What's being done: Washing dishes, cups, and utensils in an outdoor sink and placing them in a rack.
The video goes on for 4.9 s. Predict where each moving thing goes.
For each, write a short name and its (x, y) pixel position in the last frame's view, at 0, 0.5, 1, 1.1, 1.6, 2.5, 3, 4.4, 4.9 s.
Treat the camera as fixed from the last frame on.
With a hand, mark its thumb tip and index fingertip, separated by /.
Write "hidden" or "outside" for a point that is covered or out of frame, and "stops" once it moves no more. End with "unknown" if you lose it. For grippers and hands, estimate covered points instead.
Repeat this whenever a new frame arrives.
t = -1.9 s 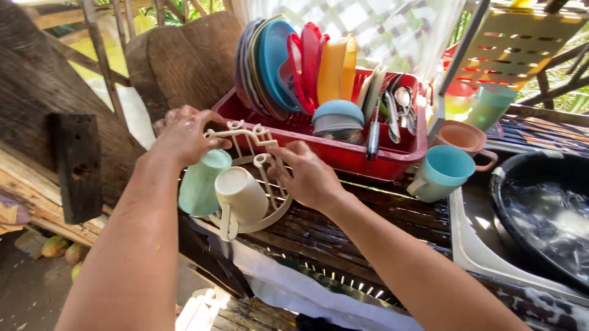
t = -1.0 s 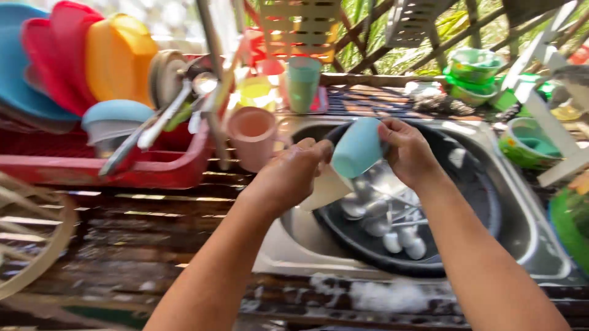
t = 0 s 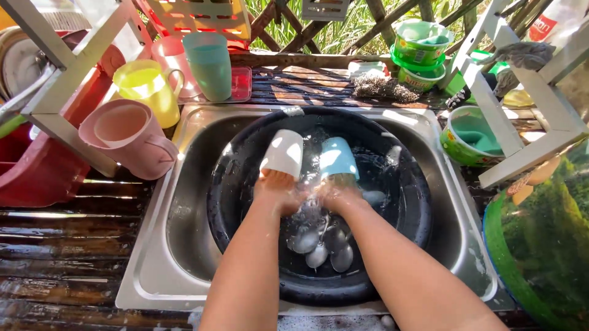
light blue plastic cup: (338, 160) (340, 168) (349, 159) (350, 157) (345, 142) outside hidden hidden hidden
white plastic mug: (283, 155) (294, 167) (291, 154) (302, 163) (285, 151) hidden outside outside outside
large pink mug: (133, 144) (133, 144) (133, 144) (133, 144) (133, 144) (133, 144) (133, 144) (37, 193) (220, 211)
beige plastic cup: (121, 124) (121, 124) (121, 124) (121, 124) (121, 124) (121, 124) (121, 124) hidden (225, 159)
left hand: (308, 193)/(291, 170) (308, 194)/(302, 168) (319, 172)/(300, 156) (320, 185)/(307, 165) (264, 135)/(272, 138) unknown
right hand: (319, 181)/(331, 166) (325, 179)/(328, 179) (357, 145)/(360, 155) (330, 165)/(349, 150) (340, 139)/(341, 143) outside outside (23, 136)/(27, 116) (217, 182)/(236, 150)

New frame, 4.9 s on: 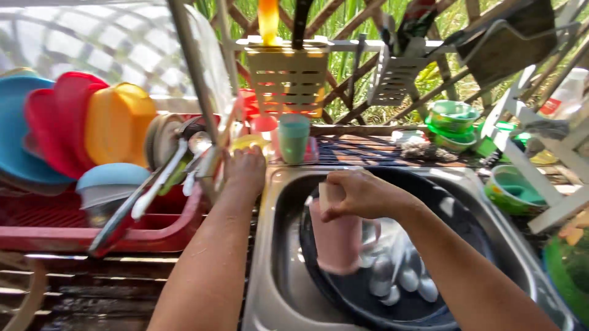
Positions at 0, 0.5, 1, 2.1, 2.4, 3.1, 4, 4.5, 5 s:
large pink mug: (337, 237) (415, 267) stops
beige plastic cup: (331, 198) (386, 211) (393, 206) (387, 193) (370, 175) outside outside stops
yellow-green plastic cup: (248, 144) (351, 179) (347, 203) (340, 208) (302, 171) outside (46, 267) outside outside
cream plastic mug: hidden (368, 207) (346, 244) stops
teal plastic tumbler: (294, 125) (294, 125) (294, 125) (294, 125) (294, 125) (294, 125) (294, 125) (285, 123) (329, 174)
mint green mug: (294, 147) (294, 147) (294, 147) (294, 147) (294, 147) (294, 147) (294, 147) (272, 144) (313, 203)
translucent pink mug: (265, 129) (265, 129) (265, 129) (265, 129) (265, 129) (265, 129) (265, 129) (265, 129) (257, 149)
left hand: (256, 163)/(252, 147) (363, 174)/(349, 169) (351, 230)/(353, 219) (328, 187)/(337, 200) (280, 174)/(296, 175) outside outside (216, 168)/(222, 146) (272, 164)/(272, 150)
right hand: (326, 215)/(338, 191) (391, 205)/(387, 205) (388, 219)/(382, 209) (392, 193)/(390, 196) (371, 154)/(363, 157) outside outside (258, 156)/(270, 131) (330, 183)/(326, 177)

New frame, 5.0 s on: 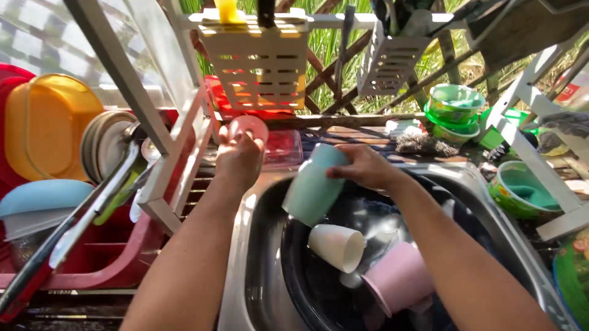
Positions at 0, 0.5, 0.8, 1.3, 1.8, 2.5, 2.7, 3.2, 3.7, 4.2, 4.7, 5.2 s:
teal plastic tumbler: (327, 161) (398, 206) (402, 198) (399, 202) (413, 213) (439, 169) (420, 160) (39, 278) outside outside stops
mint green mug: (310, 195) (470, 297) stops
translucent pink mug: (248, 134) (363, 203) (378, 211) (360, 197) (372, 201) (364, 177) (340, 173) outside outside outside outside outside
left hand: (263, 152)/(264, 137) (364, 204)/(363, 191) (374, 244)/(364, 245) (377, 227)/(373, 225) (395, 227)/(383, 204) (342, 170)/(344, 172) (298, 168)/(306, 165) outside outside outside outside (289, 258)/(290, 237)
right hand: (328, 173)/(324, 166) (404, 189)/(412, 200) (395, 205)/(410, 212) (394, 231)/(402, 233) (412, 233)/(408, 222) (452, 146)/(427, 155) (461, 116)/(410, 142) (38, 223)/(39, 248) outside outside outside (335, 245)/(367, 255)

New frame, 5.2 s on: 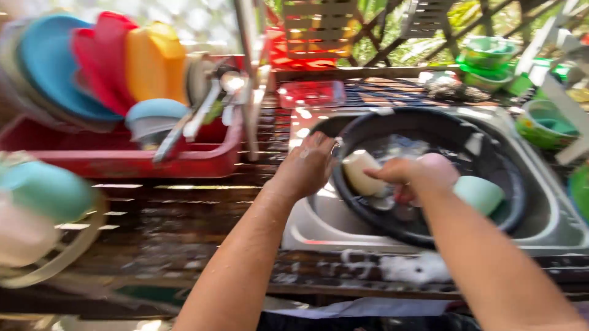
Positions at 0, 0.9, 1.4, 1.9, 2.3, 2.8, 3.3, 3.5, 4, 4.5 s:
large pink mug: (436, 170) (436, 170) (456, 180) (378, 154) (378, 163) (353, 163) (263, 106) outside outside outside
cream plastic mug: (363, 172) (398, 143) (451, 119) (426, 149) (416, 163) (413, 162) (354, 129) (191, 142) (18, 183) (7, 266)
left hand: (333, 160)/(334, 146) (366, 178)/(364, 176) (446, 194)/(485, 174) (388, 179)/(389, 156) (402, 181)/(392, 162) (333, 138)/(335, 143) (177, 94)/(224, 81) outside outside outside
right hand: (364, 171)/(390, 183) (375, 128)/(384, 142) (466, 98)/(444, 106) (409, 157)/(411, 149) (390, 187)/(401, 170) (423, 158)/(414, 146) (373, 103)/(342, 112) (212, 96)/(192, 110) outside outside

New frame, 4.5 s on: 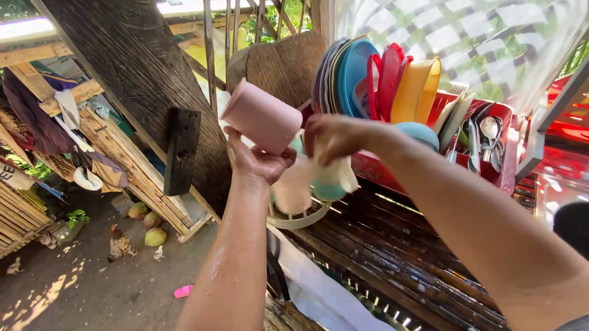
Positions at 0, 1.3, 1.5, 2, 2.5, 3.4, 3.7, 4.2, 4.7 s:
large pink mug: (261, 117) (311, 138) (323, 168) (329, 164) stops
round cream cup rack: (296, 200) (278, 196) (280, 203) (292, 201) stops
left hand: (219, 124)/(263, 120) (263, 148)/(259, 149) (273, 146)/(271, 142) (292, 135)/(286, 121) outside outside outside outside (507, 181)/(511, 176)
right hand: (324, 155)/(307, 142) (317, 146)/(311, 124) (307, 162)/(311, 152) (355, 163)/(348, 148) outside outside outside outside outside

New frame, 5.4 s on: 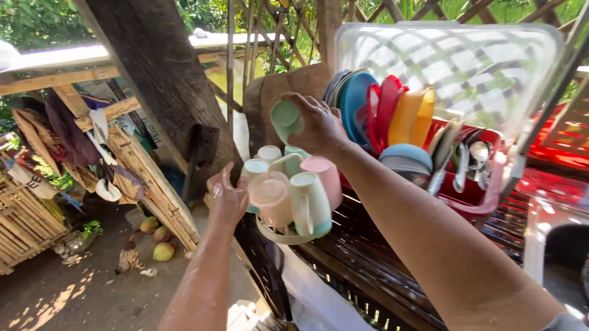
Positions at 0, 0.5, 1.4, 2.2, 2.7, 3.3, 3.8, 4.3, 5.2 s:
mint green mug: (288, 120) (295, 152) hidden hidden hidden hidden hidden hidden hidden
left hand: (244, 179)/(229, 163) (265, 171)/(265, 161) outside outside outside/(584, 298) outside outside outside (575, 322)/(571, 304)
right hand: (288, 140)/(285, 93) (297, 154)/(287, 129) outside outside outside outside outside outside outside

